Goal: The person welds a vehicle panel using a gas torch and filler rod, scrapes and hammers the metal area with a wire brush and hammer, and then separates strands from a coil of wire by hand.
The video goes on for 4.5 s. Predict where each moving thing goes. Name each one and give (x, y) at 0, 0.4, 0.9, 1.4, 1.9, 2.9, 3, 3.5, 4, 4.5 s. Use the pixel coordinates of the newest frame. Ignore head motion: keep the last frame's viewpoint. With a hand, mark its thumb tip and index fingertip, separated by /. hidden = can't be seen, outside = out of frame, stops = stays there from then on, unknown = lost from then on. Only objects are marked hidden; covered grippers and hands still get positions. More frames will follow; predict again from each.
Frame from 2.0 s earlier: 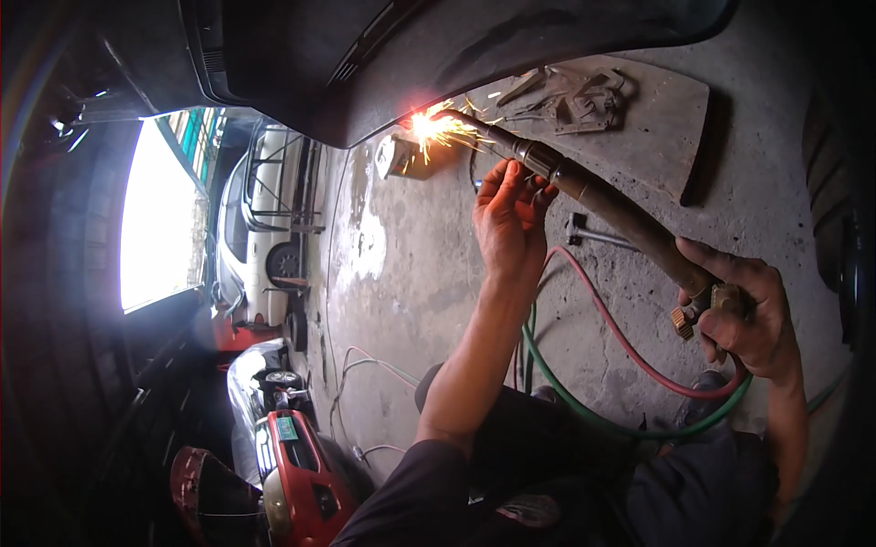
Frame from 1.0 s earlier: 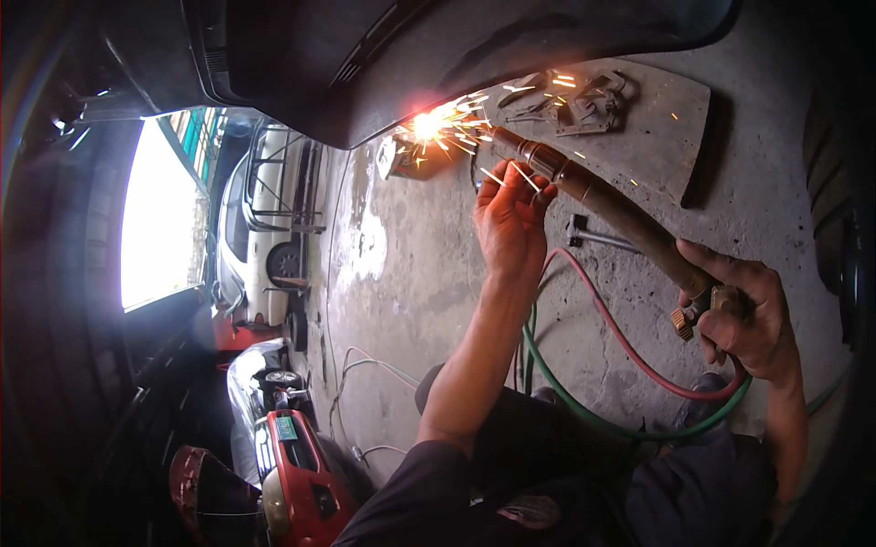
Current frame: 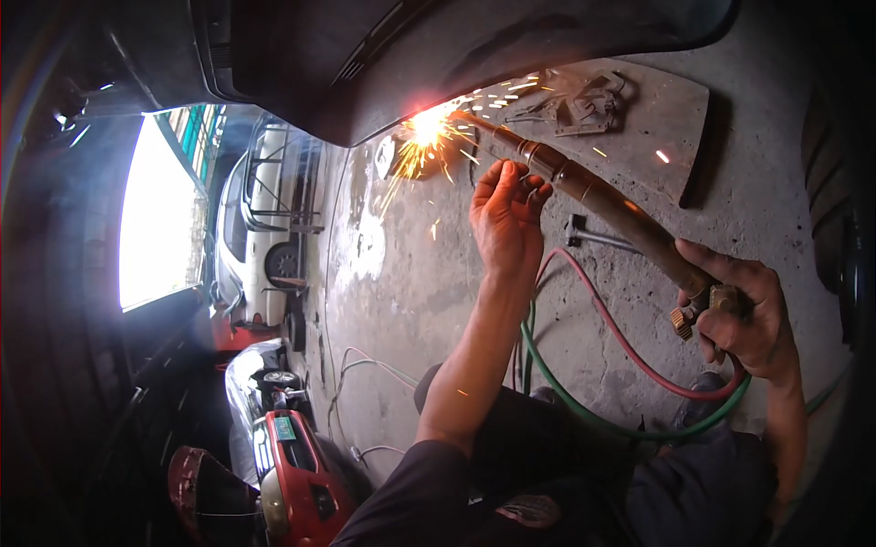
thin filler rod: (486, 152) (484, 152) (480, 149) (478, 147) (478, 150) (474, 149) stops
left hand: (504, 164)/(509, 160) (502, 163)/(506, 159) (496, 162)/(500, 158) (495, 162)/(499, 158) (497, 162)/(501, 160) (489, 161)/(494, 160) (489, 161)/(495, 160) (485, 161)/(491, 157) stops

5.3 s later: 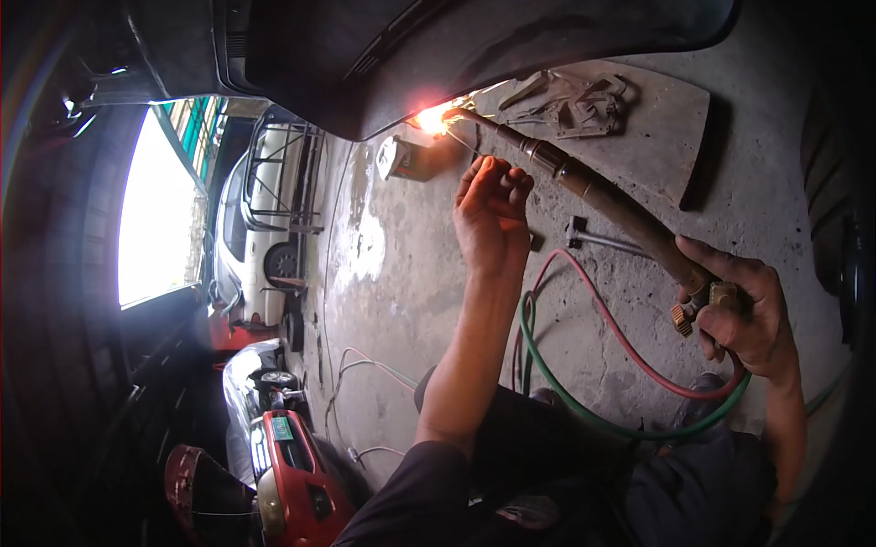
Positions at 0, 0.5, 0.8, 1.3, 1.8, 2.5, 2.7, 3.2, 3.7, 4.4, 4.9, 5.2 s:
left hand: (484, 165)/(488, 160) (484, 167)/(487, 161) (482, 167)/(486, 160) (484, 168)/(488, 162) (483, 168)/(487, 161) (499, 170)/(497, 162) (489, 170)/(490, 162) (489, 168)/(490, 161) (469, 164)/(472, 156) (468, 165)/(470, 157) (469, 165)/(470, 158) (489, 166)/(485, 159)

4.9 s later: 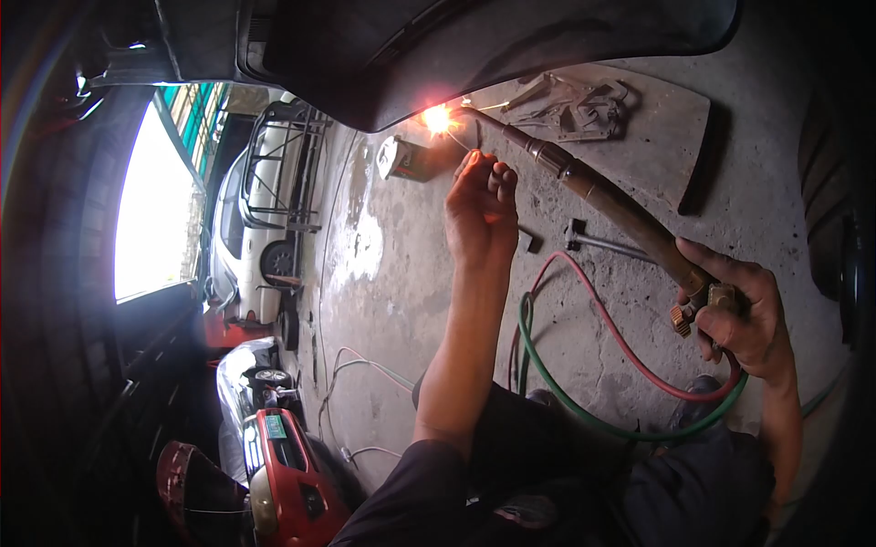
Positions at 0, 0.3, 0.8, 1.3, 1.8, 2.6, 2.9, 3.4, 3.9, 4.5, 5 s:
thin filler rod: (464, 146) (465, 146) (464, 147) (497, 160) (514, 163) (530, 187) (542, 211) (561, 230) (567, 232) stops
left hand: (474, 164)/(475, 156) (493, 165)/(489, 158) (474, 162)/(476, 158) (509, 183)/(512, 177) (526, 186)/(529, 184) (539, 201)/(543, 197) (541, 225)/(546, 223) (550, 235)/(553, 235) (558, 241)/(560, 240) stops

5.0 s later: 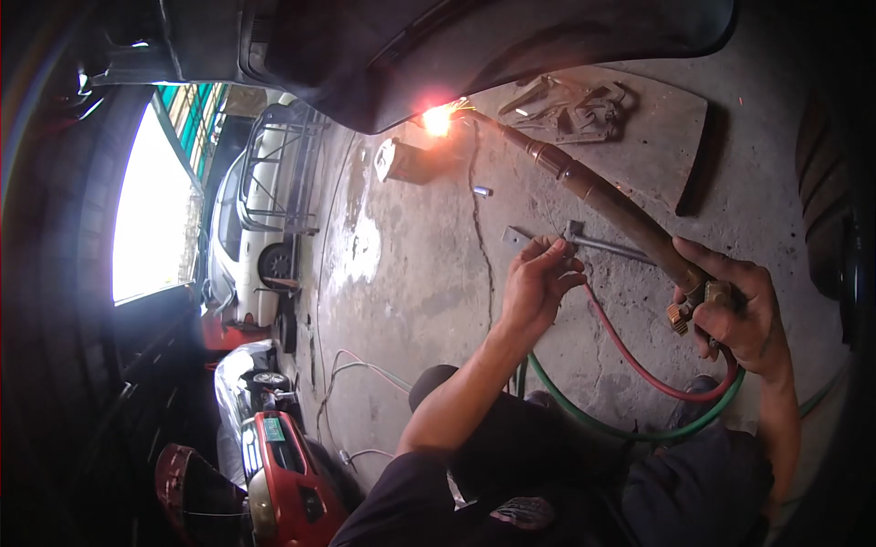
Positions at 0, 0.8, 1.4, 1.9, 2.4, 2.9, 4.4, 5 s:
brass gas welding torch with hoses: (601, 197) (499, 284) (438, 292) (458, 289) (462, 291) (449, 295) (501, 103) (525, 171)
thin filler rod: (565, 237) (468, 259) (420, 254) (435, 240) (443, 238) (438, 243) (416, 247) (504, 199)
hammer: (602, 245) (602, 245) (595, 247) (521, 150) (529, 154) (556, 146) (651, 255) (651, 255)
left hand: (559, 244)/(561, 243) (480, 269)/(481, 268) (422, 264)/(422, 262) (453, 258)/(450, 254) (458, 254)/(457, 250) (444, 259)/(443, 253) (384, 259)/(388, 257) (488, 214)/(491, 213)
right hand: (706, 316)/(680, 243) (584, 286)/(592, 246) (595, 251)/(602, 241) (503, 157)/(502, 166) (495, 158)/(493, 156) (508, 161)/(522, 180) (519, 124)/(524, 121) (545, 218)/(554, 214)

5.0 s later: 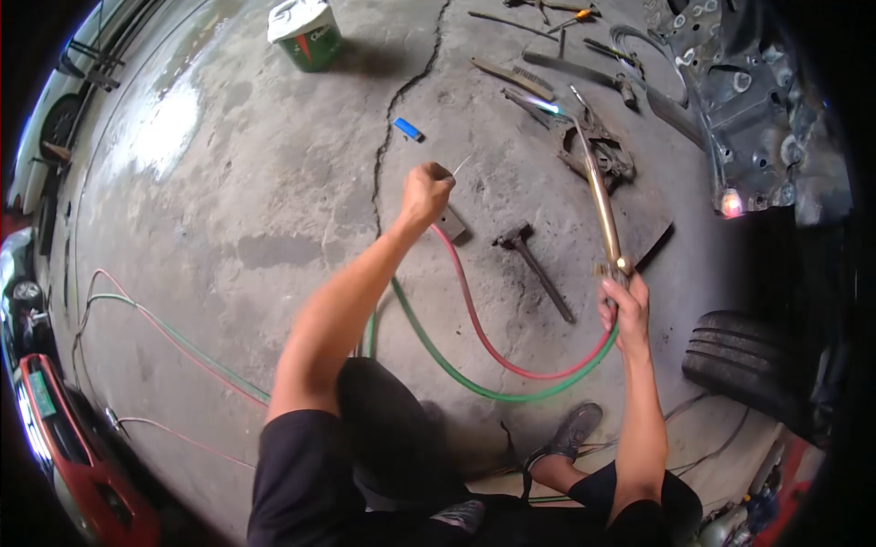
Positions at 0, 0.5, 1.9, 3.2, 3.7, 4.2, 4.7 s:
brass gas welding torch with hoses: (601, 208) (548, 137) (653, 391) (698, 321) (728, 329) (730, 329) (672, 300)
thin filler rod: (460, 167) (486, 204) (486, 204) (486, 204) (486, 204) (486, 204) hidden
wooden-handled wire brush: (513, 78) (513, 78) (502, 82) (665, 207) (712, 181) (700, 215) (593, 265)
left hand: (452, 182)/(449, 180) (426, 174)/(429, 168) (478, 92)/(478, 74) (635, 317)/(631, 235) (705, 311)/(689, 242) (695, 321)/(688, 258) (592, 345)/(592, 316)
right hand: (609, 280)/(605, 272) (587, 192)/(583, 172) (629, 454)/(629, 456) (688, 392)/(683, 382) (713, 399)/(708, 388) (718, 397)/(713, 390) (681, 376)/(670, 345)

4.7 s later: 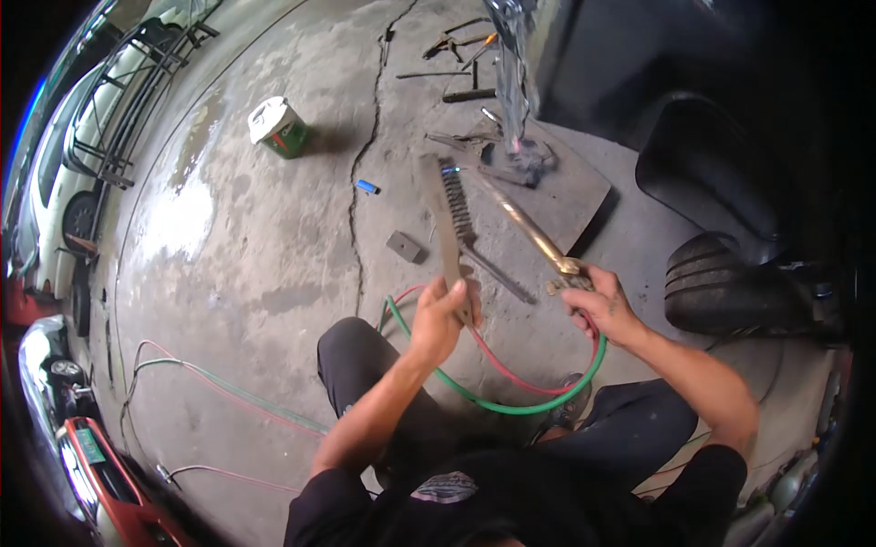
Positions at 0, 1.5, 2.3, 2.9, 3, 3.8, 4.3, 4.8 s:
brass gas welding torch with hoses: (534, 235) (405, 246) (388, 236) (358, 241) (364, 239) (357, 249) (362, 247) (366, 252)
wooden-handled wire brush: (446, 230) (558, 213) (534, 173) (517, 188) (529, 224) (532, 205) (519, 200) (548, 192)
left hand: (462, 282)/(470, 267) (432, 265)/(427, 244) (415, 255)/(414, 230) (379, 255)/(374, 236) (385, 251)/(383, 230) (378, 259)/(378, 240) (386, 262)/(386, 244) (379, 263)/(373, 252)
right hand: (568, 293)/(559, 274) (558, 257)/(543, 250) (538, 190)/(511, 206) (516, 203)/(492, 214) (534, 258)/(503, 268) (521, 233)/(534, 228) (521, 225)/(532, 214) (540, 235)/(550, 214)

